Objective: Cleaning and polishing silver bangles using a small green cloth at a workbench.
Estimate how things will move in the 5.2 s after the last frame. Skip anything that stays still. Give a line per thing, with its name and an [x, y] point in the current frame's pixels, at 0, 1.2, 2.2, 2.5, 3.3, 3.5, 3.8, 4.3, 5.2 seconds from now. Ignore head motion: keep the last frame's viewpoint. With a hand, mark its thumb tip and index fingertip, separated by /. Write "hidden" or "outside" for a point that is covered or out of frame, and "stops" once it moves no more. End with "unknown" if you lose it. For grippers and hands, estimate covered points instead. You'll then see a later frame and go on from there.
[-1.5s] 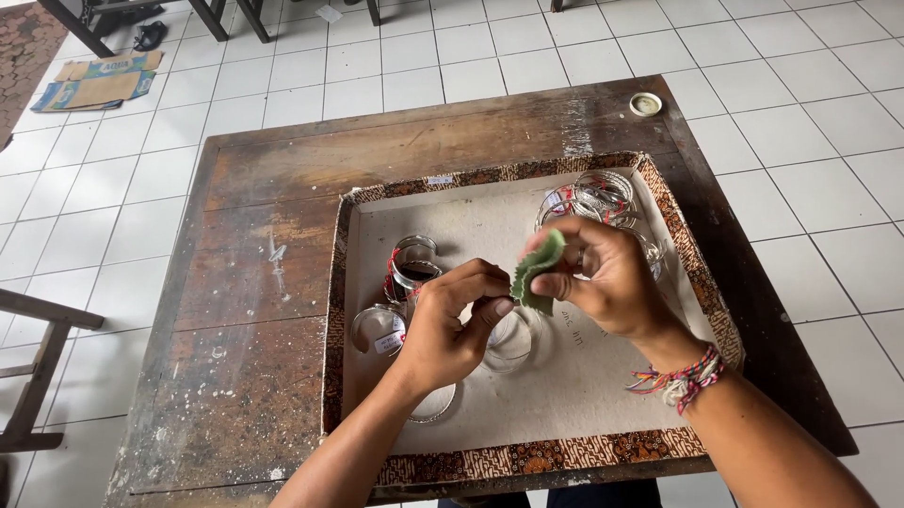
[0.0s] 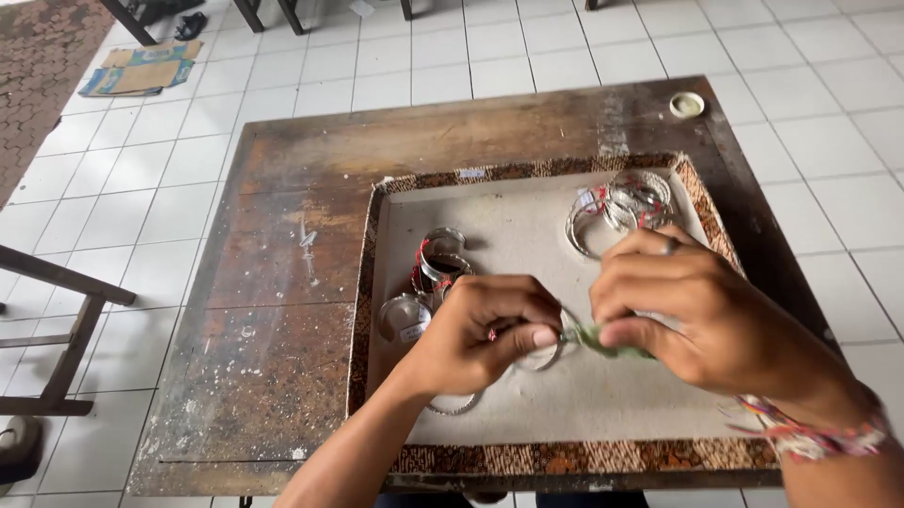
small green polishing cloth: [599, 341] [578, 331] [574, 317] [589, 333] [579, 297] [572, 265] [561, 270] [542, 282] [572, 247]
engraved silver cuff bangle: [568, 333] hidden [555, 310] [560, 311] [549, 295] [561, 290] [554, 295] [556, 306] [532, 250]
left hand: [558, 334]/[565, 338] [547, 312]/[552, 322] [548, 308]/[545, 323] [538, 302]/[546, 316] [527, 294]/[532, 312] [555, 313]/[553, 331] [556, 310]/[549, 336] [556, 310]/[557, 335] [522, 278]/[536, 290]
right hand: [593, 344]/[611, 336] [551, 311]/[586, 324] [574, 311]/[578, 330] [584, 330]/[581, 334] [575, 297]/[560, 301] [577, 267]/[567, 251] [579, 262]/[564, 258] [564, 295]/[554, 273] [576, 253]/[583, 244]

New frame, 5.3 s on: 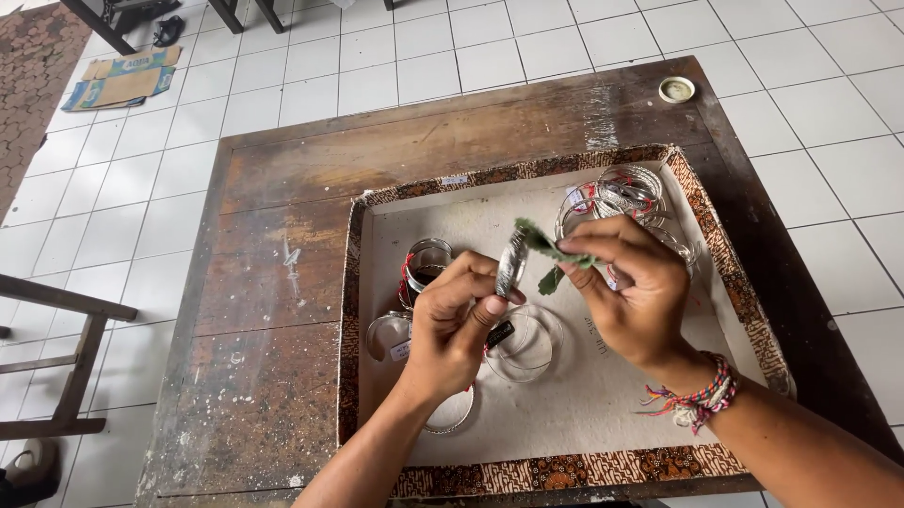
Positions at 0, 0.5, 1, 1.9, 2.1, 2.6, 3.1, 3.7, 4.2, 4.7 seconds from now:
small green polishing cloth: [548, 251] [528, 316] [513, 317] [575, 234] [562, 246] [521, 282] [545, 267] [526, 282] [512, 283] [520, 283]
engraved silver cuff bangle: [510, 264] [510, 265] [508, 265] [513, 259] [526, 265] [523, 290] [532, 291] [536, 299] [517, 296] [531, 301]
left hand: [506, 296]/[522, 304] [509, 301]/[522, 316] [510, 299]/[514, 308] [500, 288]/[514, 292] [511, 296]/[524, 309] [518, 298]/[525, 318] [524, 305]/[535, 321] [544, 315]/[538, 347] [528, 304]/[530, 341] [533, 313]/[537, 336]
right hand: [562, 255]/[560, 246] [533, 280]/[519, 292] [514, 296]/[512, 299] [605, 235]/[589, 215] [585, 245]/[567, 227] [534, 290]/[510, 267] [553, 258]/[549, 262] [550, 264]/[531, 273] [533, 288]/[515, 294] [538, 281]/[524, 274]

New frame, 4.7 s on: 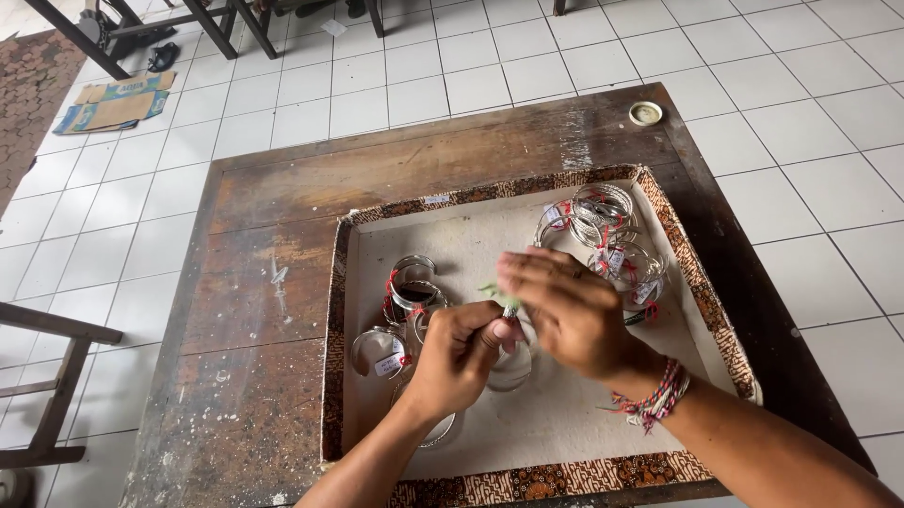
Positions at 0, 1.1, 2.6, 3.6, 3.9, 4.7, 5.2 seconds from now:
small green polishing cloth: [500, 294] [500, 271] [544, 276] [497, 274] [500, 290] [483, 302] [482, 302]
engraved silver cuff bangle: [510, 310] [517, 302] [503, 285] [507, 300] [506, 305] hidden hidden
left hand: [511, 321]/[517, 344] [511, 323]/[521, 353] [483, 300]/[499, 326] [500, 305]/[512, 338] [508, 310]/[515, 346] [510, 319]/[505, 358] [517, 321]/[520, 357]
right hand: [517, 291]/[503, 285] [523, 284]/[511, 273] [564, 270]/[530, 258] [515, 288]/[508, 293] [520, 275]/[508, 281] [515, 301]/[494, 301] [516, 304]/[499, 296]

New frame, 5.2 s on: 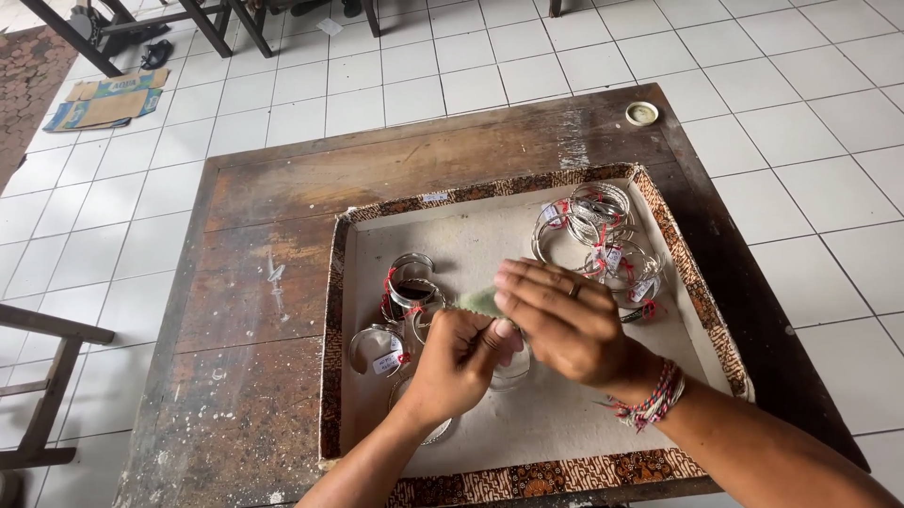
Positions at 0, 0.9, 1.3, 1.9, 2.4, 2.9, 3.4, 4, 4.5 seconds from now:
small green polishing cloth: [480, 302] [493, 285] [489, 295] [478, 303] [498, 265] [500, 289] [499, 276] [485, 306] [496, 271]
engraved silver cuff bangle: hidden hidden hidden [495, 324] [514, 294] [522, 312] [523, 301] [516, 296] [510, 293]
left hand: [515, 321]/[518, 356] [485, 301]/[503, 329] [499, 309]/[512, 346] [503, 319]/[510, 348] [513, 326]/[533, 337] [520, 332]/[496, 358] [515, 326]/[504, 351] [508, 311]/[509, 350] [502, 315]/[518, 344]
right hand: [514, 304]/[497, 296] [545, 298]/[494, 276] [521, 305]/[502, 297] [512, 309]/[495, 297] [524, 273]/[515, 262] [528, 277]/[519, 267] [534, 270]/[511, 260] [515, 303]/[501, 299] [532, 274]/[519, 258]

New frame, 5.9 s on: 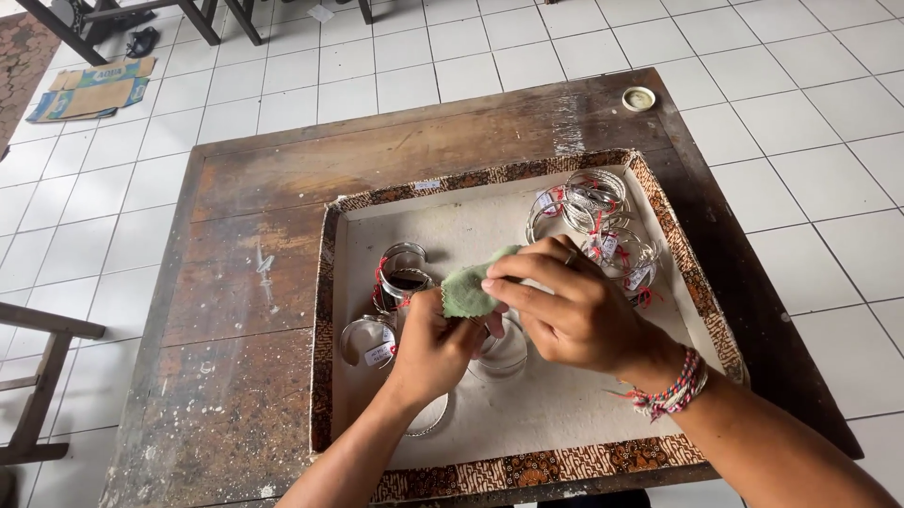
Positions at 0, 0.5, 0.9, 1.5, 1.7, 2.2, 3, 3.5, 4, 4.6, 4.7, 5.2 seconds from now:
small green polishing cloth: [470, 289] [499, 268] [492, 280] [518, 337] [517, 339] [522, 331] [521, 343] [524, 329] [533, 336] [521, 335] [526, 337] [510, 294]
engraved silver cuff bangle: hidden [509, 292] [476, 279] [507, 305] [510, 299] [510, 296] [509, 299] [516, 313] [511, 321] [507, 313] [503, 324] [521, 306]
left hand: [496, 303]/[495, 337] [508, 309]/[516, 334] [473, 283]/[488, 311] [493, 309]/[495, 326] [512, 306]/[509, 321] [505, 304]/[503, 322] [515, 315]/[509, 329] [511, 312]/[508, 329] [486, 316]/[494, 336] [506, 316]/[502, 335] [487, 314]/[492, 336] [509, 306]/[508, 330]
right hand: [516, 282]/[485, 289] [520, 257]/[518, 259] [503, 274]/[494, 264] [517, 314]/[529, 332] [507, 309]/[530, 326] [507, 307]/[527, 325] [507, 320]/[524, 334] [525, 308]/[540, 324] [545, 317]/[546, 325] [520, 336]/[525, 342] [537, 334]/[534, 331] [520, 278]/[508, 280]

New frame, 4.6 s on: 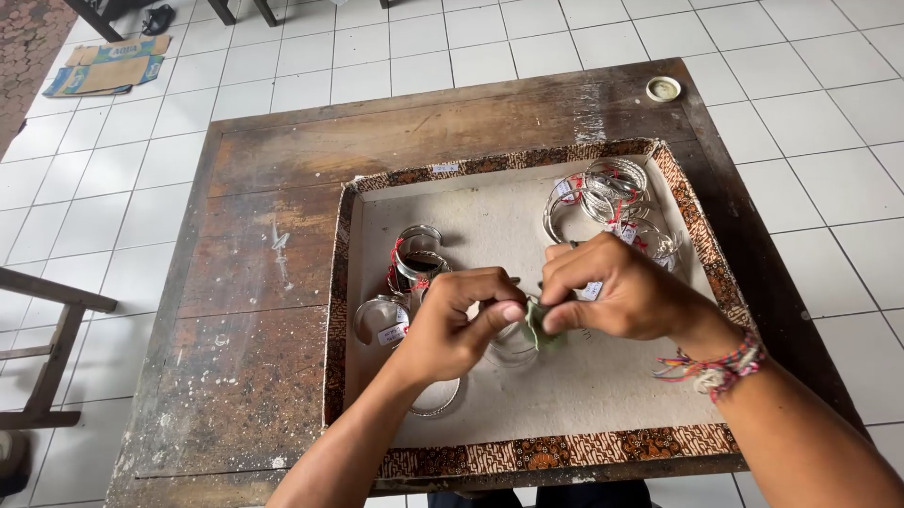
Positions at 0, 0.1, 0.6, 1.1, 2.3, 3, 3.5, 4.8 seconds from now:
small green polishing cloth: [540, 322] [547, 323] [531, 280] [524, 256] [518, 249] [509, 256] [589, 217] [759, 123]
engraved silver cuff bangle: [527, 299] [523, 309] [540, 293] [533, 281] [558, 292] [540, 276] [572, 238] [628, 260]
left hand: [526, 301]/[521, 320] [508, 299]/[511, 321] [529, 292]/[526, 316] [528, 299]/[526, 317] [539, 305]/[545, 317] [532, 308]/[532, 306] [457, 252]/[465, 243] [514, 308]/[526, 289]
right hand: [539, 323]/[544, 329] [558, 320]/[555, 318] [541, 264]/[529, 266] [558, 245]/[539, 232] [526, 253]/[544, 271] [525, 279]/[533, 284] [597, 211]/[608, 210] [777, 110]/[796, 108]

